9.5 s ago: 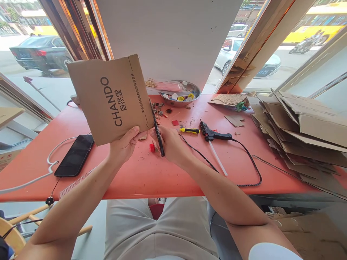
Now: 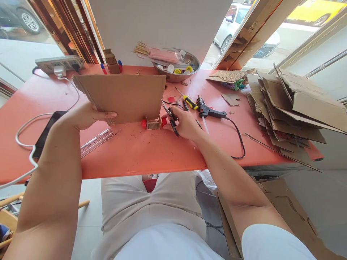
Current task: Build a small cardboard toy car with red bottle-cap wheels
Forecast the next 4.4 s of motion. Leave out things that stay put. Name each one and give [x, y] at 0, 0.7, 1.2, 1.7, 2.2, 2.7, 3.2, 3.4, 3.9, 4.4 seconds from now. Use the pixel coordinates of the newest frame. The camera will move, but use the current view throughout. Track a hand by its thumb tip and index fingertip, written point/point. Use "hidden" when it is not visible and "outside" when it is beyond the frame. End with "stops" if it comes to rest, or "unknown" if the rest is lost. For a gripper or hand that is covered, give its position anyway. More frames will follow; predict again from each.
black-handled scissors: [171, 117] [171, 117] [171, 117] [161, 148] [165, 147] stops
black pen: hidden hidden hidden [189, 114] [189, 114] [189, 103] [181, 119] [165, 124] stops
right hand: [159, 124]/[168, 122] [157, 124]/[165, 119] [162, 124]/[166, 120] [164, 155]/[164, 147] [185, 108]/[188, 105] [183, 98]/[180, 101] [171, 110]/[166, 124] [152, 120]/[154, 131] stops

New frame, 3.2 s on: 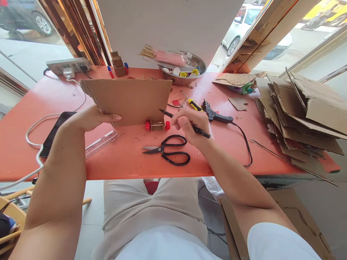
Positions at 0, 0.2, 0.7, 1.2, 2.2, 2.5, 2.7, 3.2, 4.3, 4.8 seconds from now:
black pen: [185, 124] [169, 129] [167, 129] [167, 128] [178, 112] [175, 117] [175, 117] [174, 119] [169, 128] [167, 128]
right hand: [176, 116]/[170, 128] [156, 124]/[158, 134] [155, 125]/[158, 134] [155, 124]/[157, 133] [158, 120]/[170, 111] [158, 121]/[169, 116] [157, 122]/[169, 115] [159, 127]/[169, 116] [155, 124]/[156, 133] [155, 124]/[155, 133]

